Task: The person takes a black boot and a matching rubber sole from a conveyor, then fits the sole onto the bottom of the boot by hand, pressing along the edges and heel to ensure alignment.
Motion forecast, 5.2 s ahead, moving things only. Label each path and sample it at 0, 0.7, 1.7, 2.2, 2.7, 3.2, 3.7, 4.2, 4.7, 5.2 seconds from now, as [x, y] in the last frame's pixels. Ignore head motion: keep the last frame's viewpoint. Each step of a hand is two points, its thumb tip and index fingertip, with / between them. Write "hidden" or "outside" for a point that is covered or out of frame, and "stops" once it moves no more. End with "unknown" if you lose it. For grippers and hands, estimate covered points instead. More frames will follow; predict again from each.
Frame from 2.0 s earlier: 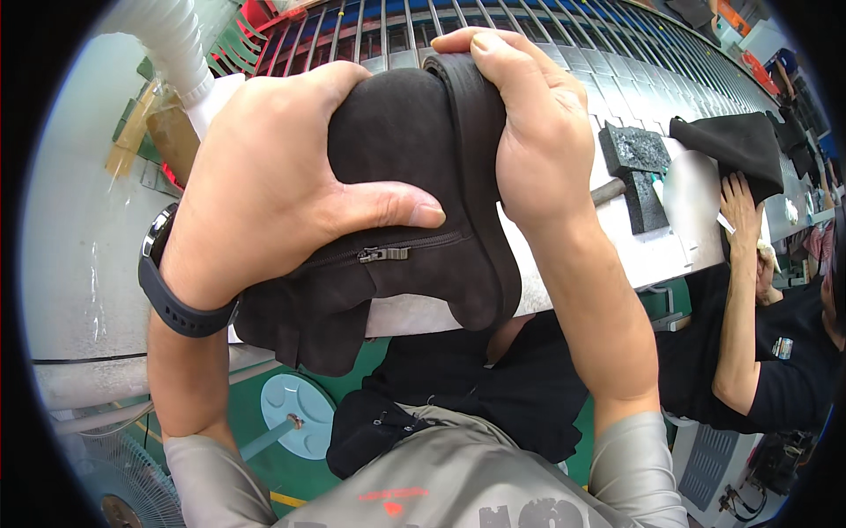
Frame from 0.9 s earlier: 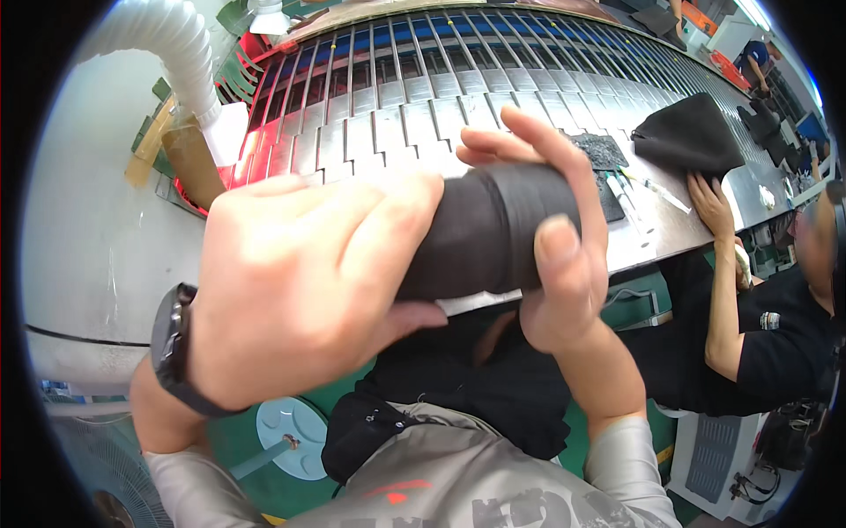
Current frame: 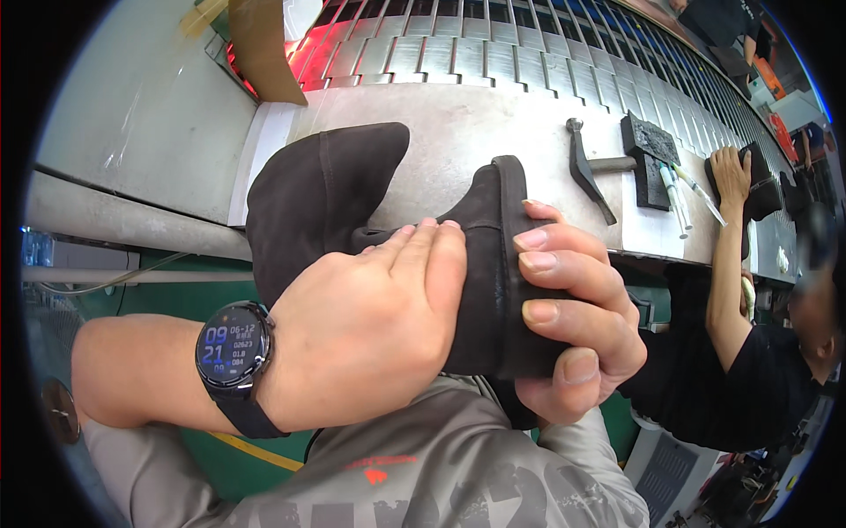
black suede boot with rubber sole: [436, 271] [424, 132] [432, 151] [437, 156] [442, 163] [429, 156] [431, 172] stops
left hand: [428, 308]/[439, 226] [423, 182]/[464, 133] [471, 244]/[443, 165] [469, 255]/[473, 200] [461, 258]/[467, 214] [500, 254]/[493, 182] [490, 151]/[487, 121] [489, 152]/[487, 122] [501, 140]/[493, 117] [500, 149]/[494, 125]
right hand: [564, 357]/[522, 303] [439, 256]/[456, 214] [503, 195]/[498, 180] [509, 200]/[495, 164] [504, 198]/[508, 155] [519, 170]/[560, 105] [542, 139]/[537, 175] [527, 138]/[544, 179] [516, 197]/[513, 228] [510, 186]/[516, 220]

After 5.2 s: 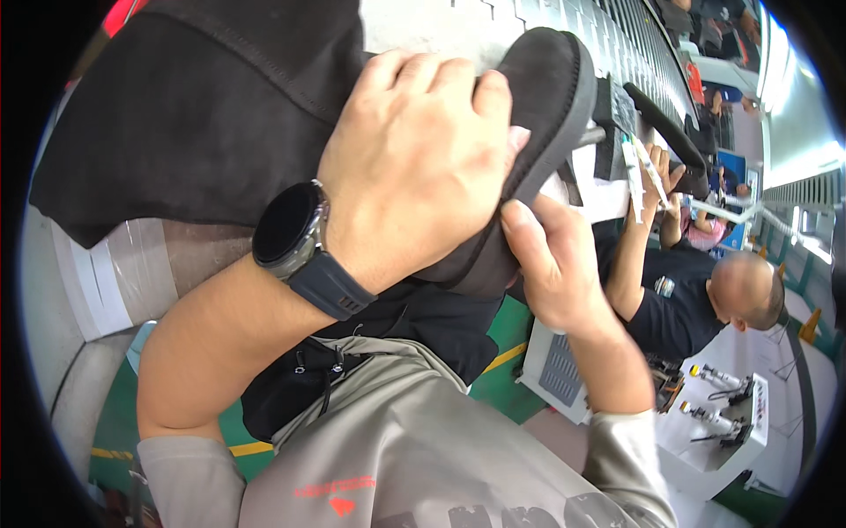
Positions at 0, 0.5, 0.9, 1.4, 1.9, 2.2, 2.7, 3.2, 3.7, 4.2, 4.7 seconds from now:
black suede boot with rubber sole: [370, 145] [379, 125] [394, 129] [431, 145] [393, 147] [404, 154] [419, 150] [426, 153] [421, 141] [424, 148] [454, 198]
left hand: [503, 132]/[489, 84] [537, 176]/[505, 57] [528, 200]/[515, 67] [325, 114]/outside [481, 16]/[407, 29] [456, 25]/[402, 43] [415, 33]/[423, 9] [412, 29]/outside [401, 11]/outside [432, 15]/outside [453, 335]/[564, 219]
right hand: [514, 197]/[498, 225] [639, 45]/[586, 20] outside/[511, 2] [574, 144]/[506, 168] [576, 12]/[497, 11] outside/[462, 9] [557, 201]/[522, 157] [458, 311]/[543, 219] [436, 319]/[516, 229] [436, 303]/[537, 237] [612, 225]/[548, 170]

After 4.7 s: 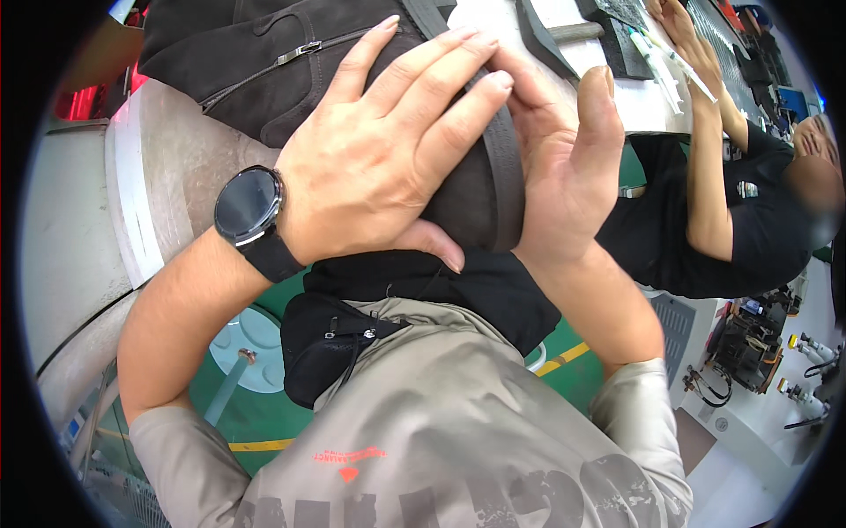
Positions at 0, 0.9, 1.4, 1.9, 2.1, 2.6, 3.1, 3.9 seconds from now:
black suede boot with rubber sole: [364, 86] [322, 56] outside [425, 219] [417, 217] [420, 215] [460, 209] [503, 42]
left hand: [448, 254]/[503, 73] [242, 125]/[304, 97] unknown
right hand: [578, 67]/[469, 37] outside [453, 246]/[525, 92] [418, 254]/[431, 192] [402, 271]/[389, 215] [402, 290]/[391, 214] [432, 314]/[426, 229] [520, 129]/[502, 58]

